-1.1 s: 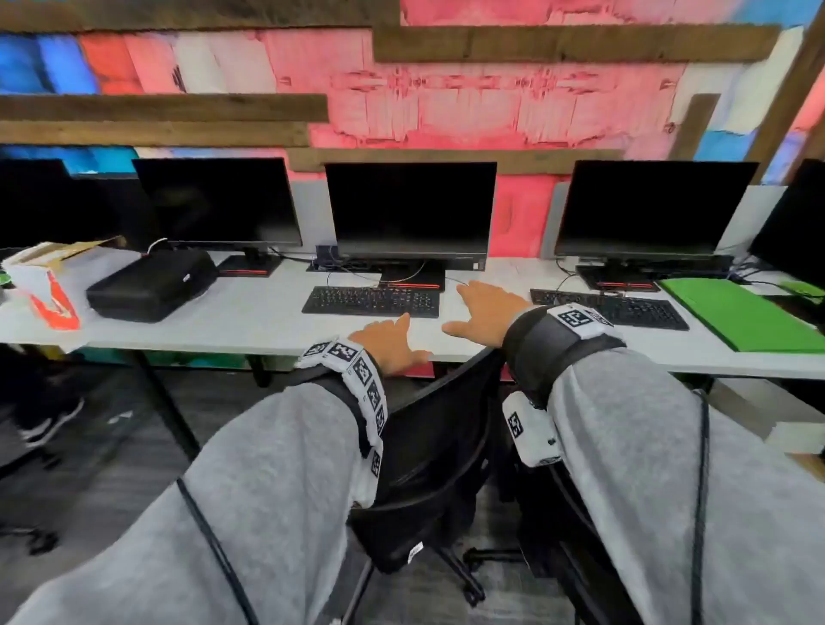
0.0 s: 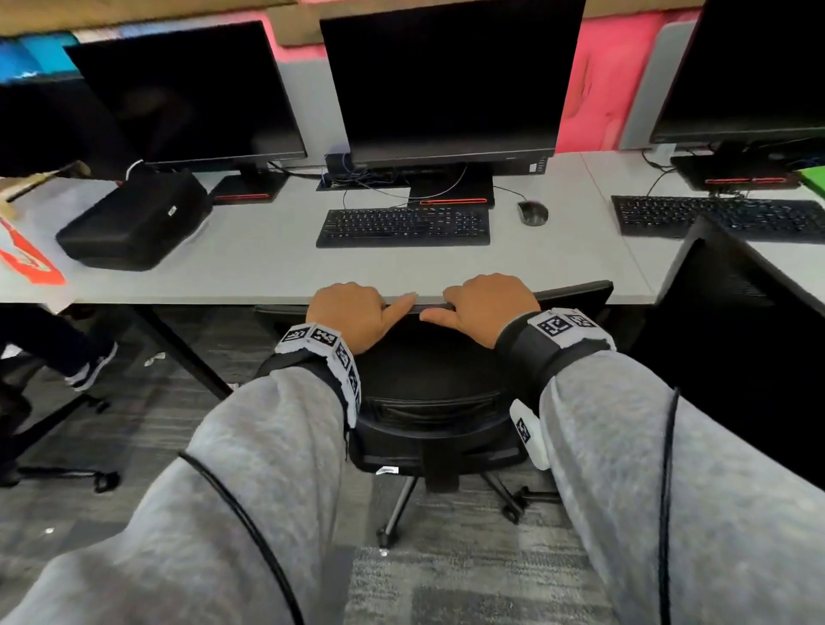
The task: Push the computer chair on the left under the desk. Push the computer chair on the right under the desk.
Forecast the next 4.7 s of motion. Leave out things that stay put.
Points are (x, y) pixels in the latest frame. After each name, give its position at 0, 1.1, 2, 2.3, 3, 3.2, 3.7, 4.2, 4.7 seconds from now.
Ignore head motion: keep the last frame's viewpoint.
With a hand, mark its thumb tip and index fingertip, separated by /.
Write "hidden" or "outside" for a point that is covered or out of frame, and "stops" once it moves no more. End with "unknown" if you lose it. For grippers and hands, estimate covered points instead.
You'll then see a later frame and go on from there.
black mesh-back office chair: (432, 380) (431, 314) (426, 300) stops
black mesh-back office chair: (735, 341) (735, 341) (735, 341) (701, 432) (747, 451) (771, 453) outside outside (790, 330)
left hand: (409, 297)/(365, 329) (420, 237)/(388, 264) (664, 383)/(624, 306) outside/(788, 331) outside outside outside outside outside
right hand: (423, 312)/(461, 310) (427, 248)/(460, 253) (778, 405)/(779, 343) outside outside outside outside outside outside

